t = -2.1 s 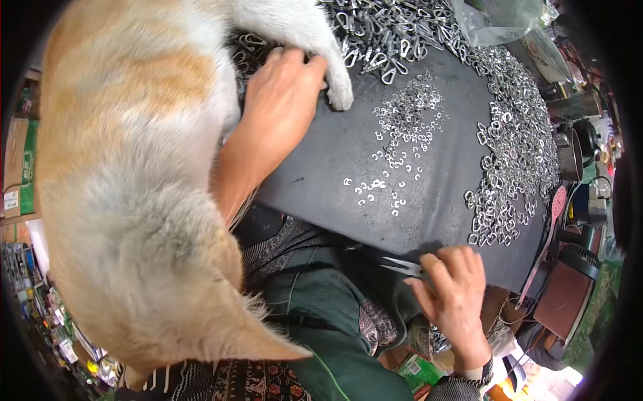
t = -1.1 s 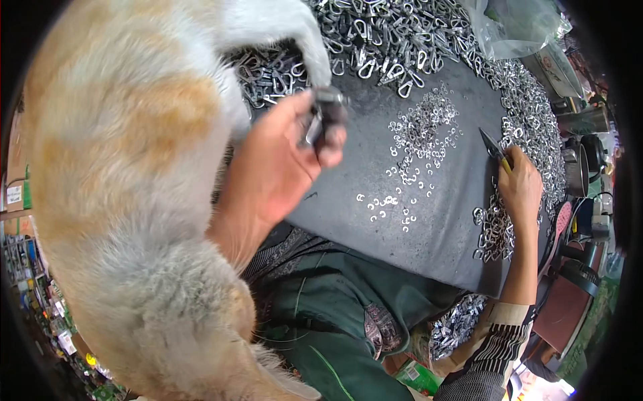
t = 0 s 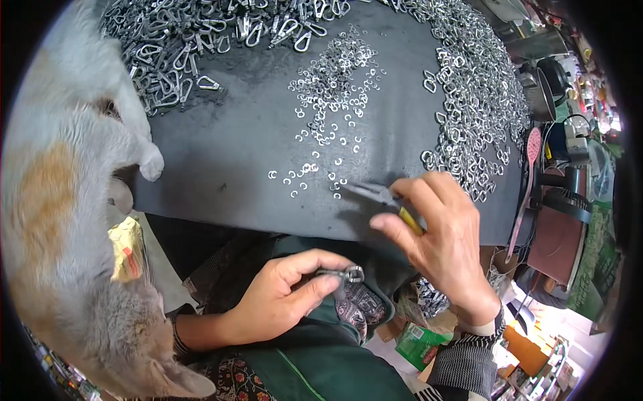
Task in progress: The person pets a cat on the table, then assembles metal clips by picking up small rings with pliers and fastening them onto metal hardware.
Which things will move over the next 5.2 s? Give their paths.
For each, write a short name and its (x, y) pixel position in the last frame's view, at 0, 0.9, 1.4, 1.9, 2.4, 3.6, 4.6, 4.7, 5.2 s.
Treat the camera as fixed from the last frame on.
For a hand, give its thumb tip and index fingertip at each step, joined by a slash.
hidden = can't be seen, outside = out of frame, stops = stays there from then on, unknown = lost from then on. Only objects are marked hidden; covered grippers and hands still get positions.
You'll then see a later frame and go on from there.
yellow-handled needle-nose pliers: (390, 199) (387, 233) (390, 259) (426, 83) (378, 242) (355, 160) (364, 211) (362, 214) (360, 236)
handful of metal snap hooks: (334, 275) (311, 256) (326, 265) (283, 280) (300, 247) (299, 272) (302, 235) (303, 236) (294, 245)
metal swivel D-ring: (354, 274) (329, 253) (343, 265) hidden hidden hidden hidden hidden hidden
metal swivel D-ring: hidden hidden hidden hidden (353, 248) (321, 270) (319, 232) (319, 235) (312, 244)
left hand: (336, 281)/(351, 269) (312, 261)/(323, 254) (325, 272)/(335, 263) (276, 290)/(306, 246) (292, 261)/(315, 217) (303, 279)/(315, 265) (303, 241)/(314, 227) (300, 241)/(311, 227) (293, 250)/(303, 238)
right hand: (379, 219)/(401, 196) (385, 249)/(405, 213) (387, 270)/(406, 246) (434, 88)/(443, 86) (353, 253)/(357, 242) (363, 176)/(375, 151) (369, 236)/(381, 188) (368, 237)/(376, 188) (367, 246)/(379, 215)

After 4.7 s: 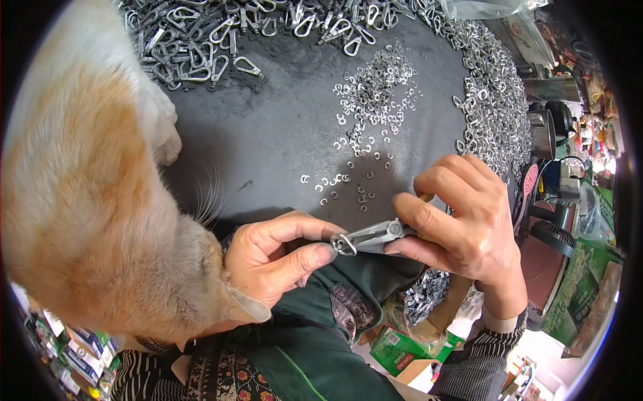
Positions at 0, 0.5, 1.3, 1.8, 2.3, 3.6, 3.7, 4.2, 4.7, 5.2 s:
yellow-handled needle-nose pliers: (392, 231) (386, 257) (383, 265) (378, 262) (450, 179) hidden hidden hidden (444, 181) (444, 181)
orange and white cat: (85, 180) (85, 180) (85, 180) (85, 180) (85, 180) (45, 225) (48, 273) (50, 314) hidden (29, 132)
left hand: (326, 249)/(335, 236) (319, 258)/(328, 247) (290, 50)/outside (297, 29)/(291, 10) (338, 49)/(337, 23) (158, 375)/(71, 302) outside/(78, 337) outside/(71, 358) unknown
right hand: (393, 252)/(410, 208) (390, 260)/(410, 234) (377, 273)/(390, 253) (374, 268)/(386, 250) (441, 186)/(458, 169) unknown

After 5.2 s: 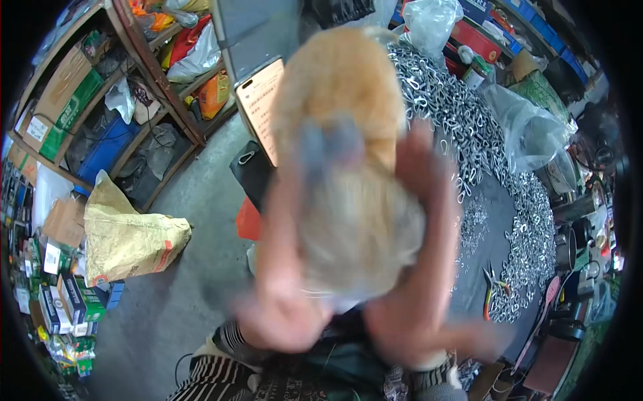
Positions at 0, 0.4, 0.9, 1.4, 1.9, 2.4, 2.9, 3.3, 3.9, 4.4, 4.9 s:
yellow-handled needle-nose pliers: (492, 283) (492, 283) (492, 283) (492, 283) (503, 270) (513, 257) (522, 243) (514, 229) (503, 286) (464, 323) (470, 270)
orange and white cat: (342, 150) (176, 304) stops
handful of metal snap hooks: hidden (342, 232) (342, 232) hidden hidden hidden (343, 197) (417, 325) (435, 311) (441, 321) (421, 343)
metal swivel D-ring: hidden hidden hidden hidden hidden hidden hidden hidden (472, 292) (439, 327) (422, 356)
left hand: (181, 235)/(287, 112) outside/(314, 349) (349, 304)/(336, 268) (363, 228)/(348, 221) (375, 226)/(373, 217) (374, 231)/(368, 228) (327, 186)/(330, 177) (397, 336)/(413, 326) (420, 325)/(434, 308) (430, 331)/(441, 318) (412, 356)/(419, 351)
right hand: (491, 322)/(451, 115) (435, 371)/(403, 312) (380, 329)/(379, 326) (493, 289)/(513, 272) (510, 276)/(515, 267) (527, 264)/(536, 257) (514, 248)/(517, 248) (512, 235)/(514, 232) (471, 297)/(480, 289) (441, 331)/(447, 318) (474, 275)/(479, 264)

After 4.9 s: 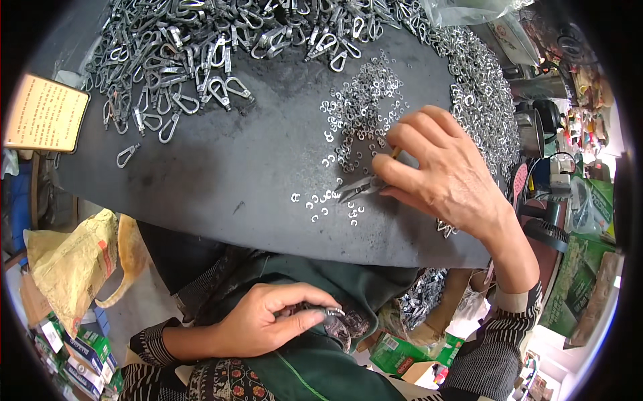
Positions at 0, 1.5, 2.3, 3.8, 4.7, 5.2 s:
yellow-handled needle-nose pliers: (370, 185) (374, 246) (377, 284) (340, 214) (335, 272) (354, 296)
handful of metal snap hooks: (313, 311) (312, 263) (289, 271) (281, 296) (274, 282) (301, 294)
metal swivel D-ring: (335, 312) (331, 262) (305, 269) hidden hidden hidden
metal swivel D-ring: hidden hidden hidden (304, 294) (297, 283) (323, 290)
left hand: (319, 316)/(331, 303) (314, 271)/(324, 256) (290, 283)/(299, 270) (288, 300)/(299, 288) (280, 286)/(288, 279) (184, 210)/(167, 169)
right hand: (391, 183)/(393, 168) (374, 259)/(382, 226) (386, 290)/(387, 266) (348, 236)/(362, 204) (342, 283)/(358, 252) (352, 299)/(369, 276)

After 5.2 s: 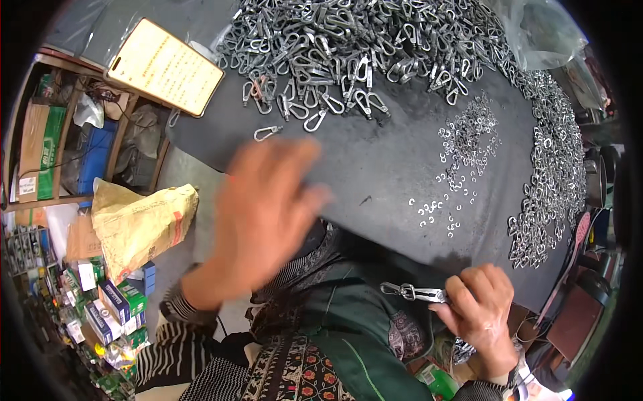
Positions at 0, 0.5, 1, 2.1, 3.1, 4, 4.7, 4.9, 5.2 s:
yellow-handled needle-nose pliers: (439, 296) (515, 226) (544, 161) (464, 236) (453, 283) (448, 184) (443, 318) (478, 254) (476, 235)
handful of metal snap hooks: hidden hidden (373, 246) (388, 297) (392, 277) (384, 291) (415, 305) (402, 292) (400, 303)
metal swivel D-ring: hidden hidden hidden (404, 303) (410, 283) hidden hidden hidden hidden
metal swivel D-ring: hidden hidden hidden (448, 179) (448, 179) hidden (442, 299) (426, 291) (424, 300)
left hand: (312, 191)/(309, 152) (241, 112)/(254, 95) (371, 234)/(376, 228) (393, 301)/(402, 299) (395, 283)/(407, 275) (380, 291)/(397, 281) (408, 309)/(431, 299) (402, 298)/(413, 293) (402, 311)/(411, 304)
right hand: (430, 304)/(450, 285) (512, 229)/(524, 223) (544, 167)/(549, 167) (458, 254)/(478, 236) (453, 290)/(470, 263) (457, 198)/(463, 182) (441, 320)/(445, 301) (464, 279)/(487, 246) (479, 252)/(492, 227)

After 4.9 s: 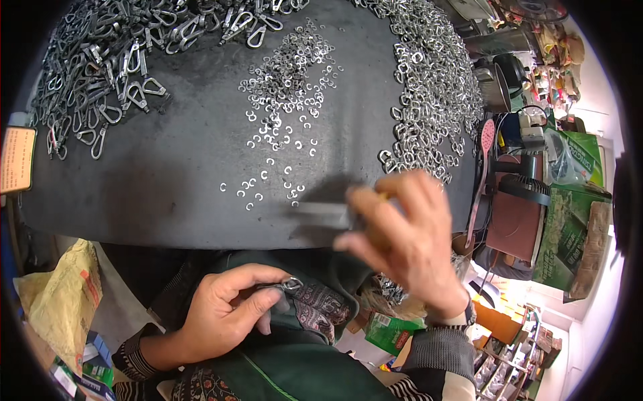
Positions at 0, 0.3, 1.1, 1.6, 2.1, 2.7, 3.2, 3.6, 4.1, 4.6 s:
yellow-handled needle-nose pliers: (347, 215) (339, 192) (356, 173) (349, 244) (333, 268) (405, 150) (411, 67) (408, 221) (317, 282) (300, 297)
handful of metal snap hooks: (274, 287) (279, 298) (275, 299) (269, 264) (266, 283) hidden hidden hidden hidden hidden
handful of metal snap hooks: hidden hidden hidden hidden hidden hidden (92, 135) (175, 280) (265, 290) (256, 299)
metal swivel D-ring: (292, 284) (294, 295) (289, 297) (281, 262) (280, 290) hidden hidden hidden hidden hidden
metal swivel D-ring: hidden hidden hidden hidden hidden hidden hidden (368, 216) (291, 287) hidden
left hand: (275, 293)/(289, 282) (284, 306)/(293, 293) (278, 307)/(290, 293) (271, 274)/(280, 263) (271, 296)/(280, 280) (132, 111)/(156, 78) (86, 139)/(100, 117) (189, 289)/(190, 261) (265, 293)/(275, 276) (271, 306)/(290, 285)
right hand: (341, 248)/(356, 203) (352, 208)/(355, 177) (370, 190)/(373, 162) (351, 244)/(365, 211) (330, 275)/(342, 242) (403, 161)/(414, 147) (417, 68)/(424, 69) (382, 223)/(380, 213) (307, 290)/(306, 275) (308, 300)/(298, 279)

